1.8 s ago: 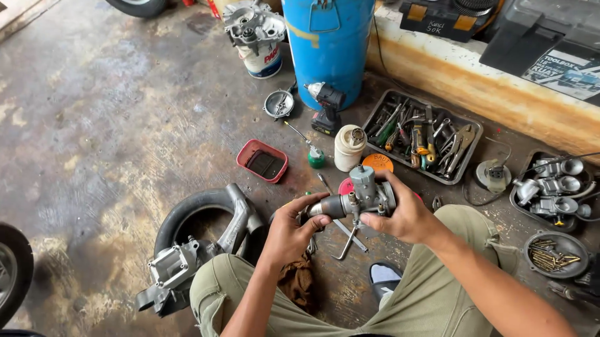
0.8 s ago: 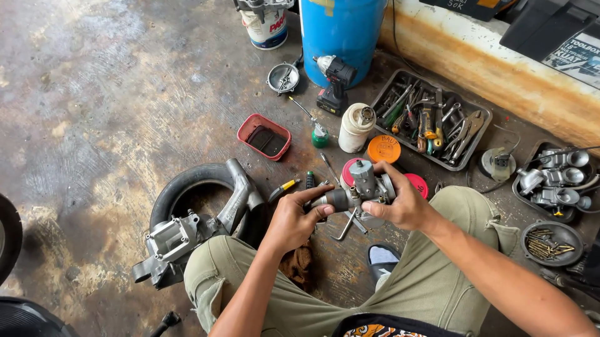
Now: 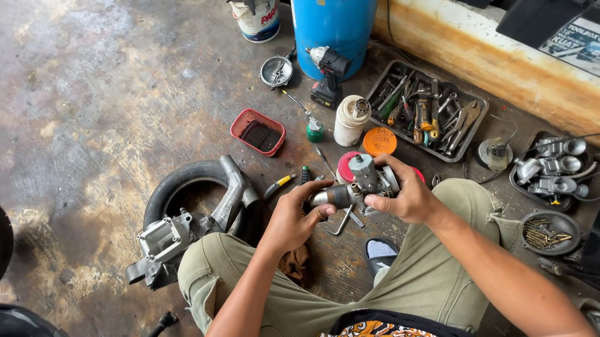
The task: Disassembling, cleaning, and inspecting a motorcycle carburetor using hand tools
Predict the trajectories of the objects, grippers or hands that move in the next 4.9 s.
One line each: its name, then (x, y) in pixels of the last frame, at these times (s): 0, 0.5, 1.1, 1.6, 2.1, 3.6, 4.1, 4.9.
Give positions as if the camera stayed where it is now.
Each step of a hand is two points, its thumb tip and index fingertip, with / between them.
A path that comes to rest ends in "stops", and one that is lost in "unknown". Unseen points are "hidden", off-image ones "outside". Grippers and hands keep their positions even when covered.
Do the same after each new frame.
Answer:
grey metal carburetor body: (368, 185) (369, 183) (375, 188) (383, 184) (349, 194) (344, 205) stops
curved metal intake pipe: (318, 198) (317, 197) (320, 199) (295, 172) (303, 166) (298, 170) (297, 170) (290, 171)
round grey carburetor top cap: (361, 163) (362, 160) (370, 165) (378, 158) (339, 174) (339, 187) stops
left hand: (338, 211)/(334, 183) (332, 214)/(328, 179) (338, 213)/(334, 184) (300, 178)/(299, 163) (296, 160)/(313, 164) (309, 169)/(314, 170) (308, 169)/(314, 172) (301, 167)/(308, 170)
right hand: (365, 204)/(365, 177) (366, 202)/(365, 177) (373, 208)/(371, 181) (379, 197)/(378, 173) (339, 218)/(340, 187) (333, 231)/(334, 194) (330, 230)/(331, 194) (330, 226)/(334, 190)

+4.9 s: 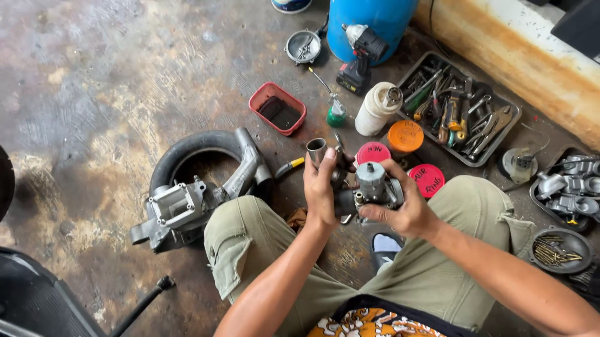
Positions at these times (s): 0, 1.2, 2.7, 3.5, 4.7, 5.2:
grey metal carburetor body: (372, 194) (425, 164) (371, 182) (454, 130) (383, 165) (389, 174)
curved metal intake pipe: (317, 153) (362, 183) (334, 170) (365, 151) hidden hidden
round grey carburetor top cap: (370, 172) (426, 136) (361, 146) (471, 93) hidden hidden
left hand: (330, 150)/(334, 154) (375, 199)/(378, 171) (340, 185)/(353, 167) (372, 163)/(366, 145) (375, 158)/(375, 158) (382, 157)/(381, 180)
right hand: (354, 214)/(361, 178) (426, 169)/(418, 129) (395, 213)/(393, 162) (465, 135)/(480, 113) (404, 136)/(417, 157) (405, 148)/(419, 166)

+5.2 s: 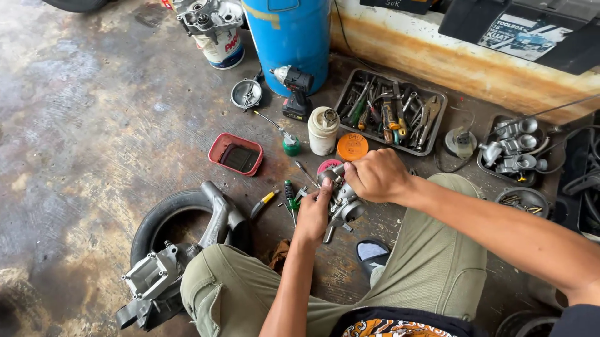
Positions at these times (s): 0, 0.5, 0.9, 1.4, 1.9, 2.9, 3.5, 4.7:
grey metal carburetor body: (341, 194) (336, 193) (333, 189) (335, 187) (337, 188) (333, 180) (333, 180) (337, 183)
left hand: (330, 180)/(339, 200) (316, 175)/(329, 190) (317, 171)/(327, 185) (322, 174)/(330, 187) (321, 172)/(333, 183) (313, 161)/(329, 170) (310, 166)/(324, 178) (317, 168)/(325, 177)
right hand: (346, 167)/(365, 180) (340, 177)/(362, 170) (341, 188)/(341, 174) (341, 176)/(351, 172) (338, 180)/(349, 176) (340, 171)/(346, 166) (336, 186)/(340, 157) (349, 177)/(347, 166)

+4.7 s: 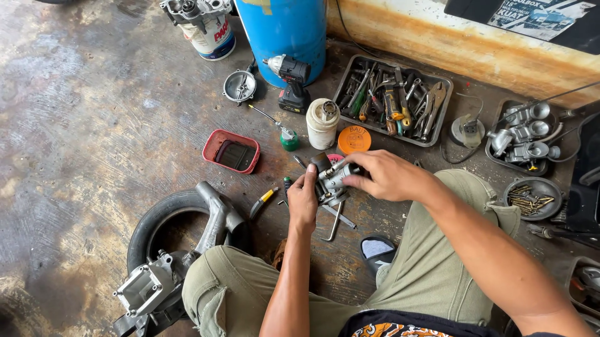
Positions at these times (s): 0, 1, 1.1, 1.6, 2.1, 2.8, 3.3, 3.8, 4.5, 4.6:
grey metal carburetor body: (333, 183) (331, 180) (329, 180) (323, 181) (318, 185) (339, 184) (339, 185) (335, 182) (338, 169) (336, 166)
round grey carburetor top cap: (354, 169) (352, 166) (353, 165) (370, 153) (373, 180) (376, 185) (374, 185) (401, 161) hidden hidden
metal coil spring: hidden hidden hidden (346, 165) (377, 220) (387, 225) (386, 226) (402, 202) hidden hidden
cylindrical metal throttle slide: hidden hidden hidden hidden hidden hidden hidden (375, 168) (388, 165) (386, 165)
left hand: (311, 167)/(320, 176) (311, 165)/(318, 174) (311, 166)/(319, 175) (297, 167)/(314, 169) (292, 173)/(311, 168) (321, 160)/(337, 172) (322, 162)/(337, 174) (318, 160)/(331, 176) (314, 154)/(330, 168) (314, 153)/(328, 165)
right hand: (346, 178)/(343, 166) (340, 170)/(351, 169) (345, 172)/(347, 165) (357, 167)/(353, 152) (359, 186)/(351, 189) (363, 191)/(359, 187) (363, 192)/(356, 192) (381, 169)/(380, 172) (384, 165)/(385, 156) (380, 171)/(386, 163)

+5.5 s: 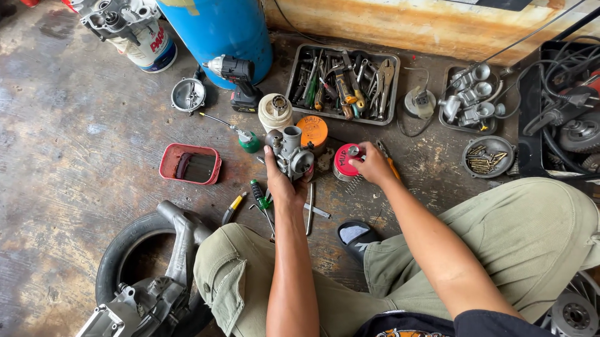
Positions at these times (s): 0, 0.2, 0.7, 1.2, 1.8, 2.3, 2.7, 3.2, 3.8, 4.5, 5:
grey metal carburetor body: (292, 154) (287, 155) (282, 158) (279, 154) (275, 153) (274, 153) (275, 155) (273, 169) (241, 165) (275, 149) (357, 135)
round grey carburetor top cap: hidden (382, 135) (339, 116) (324, 123) (309, 129) stops
metal coil spring: (354, 183) (372, 153) (320, 121) stops
left hand: (265, 140)/(286, 150) (258, 142)/(280, 150) (252, 148)/(275, 155) (248, 144)/(273, 152) (245, 146)/(270, 153) (243, 147)/(268, 152) (244, 149)/(268, 149) (239, 162)/(268, 150) (208, 166)/(234, 162) (250, 152)/(259, 148) (314, 165)/(299, 153)
right hand: (352, 163)/(360, 148) (368, 134)/(374, 137) (320, 129)/(331, 124) (322, 135)/(329, 128) (310, 141)/(311, 130) (310, 139)/(311, 130) (312, 155)/(304, 149) (320, 162)/(308, 154) (272, 148)/(263, 130) (269, 163)/(269, 144) (354, 138)/(347, 114)

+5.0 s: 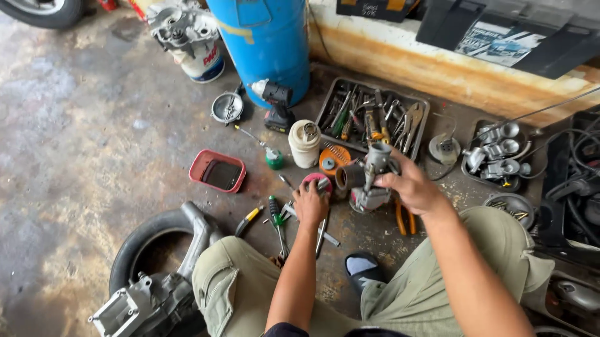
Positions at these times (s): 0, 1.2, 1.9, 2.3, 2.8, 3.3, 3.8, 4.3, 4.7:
grey metal carburetor body: (373, 178) (334, 178) (335, 178) (328, 183) (331, 183) (323, 196) (291, 228) (295, 233) (298, 239)
curved metal intake pipe: (322, 184) (269, 195) (276, 203) (279, 204) (279, 206) (274, 201) hidden hidden hidden
left hand: (328, 196)/(316, 182) (269, 208)/(262, 186) (283, 214)/(273, 191) (289, 211)/(278, 190) (298, 216)/(280, 192) (286, 212)/(279, 187) (270, 214)/(287, 188) (272, 216)/(281, 192) (268, 218)/(285, 196)
right hand: (369, 181)/(366, 157) (333, 174)/(327, 153) (334, 180)/(337, 146) (324, 187)/(325, 152) (328, 190)/(332, 159) (323, 231)/(325, 169) (275, 262)/(295, 208) (280, 266)/(299, 216) (282, 269)/(301, 221)

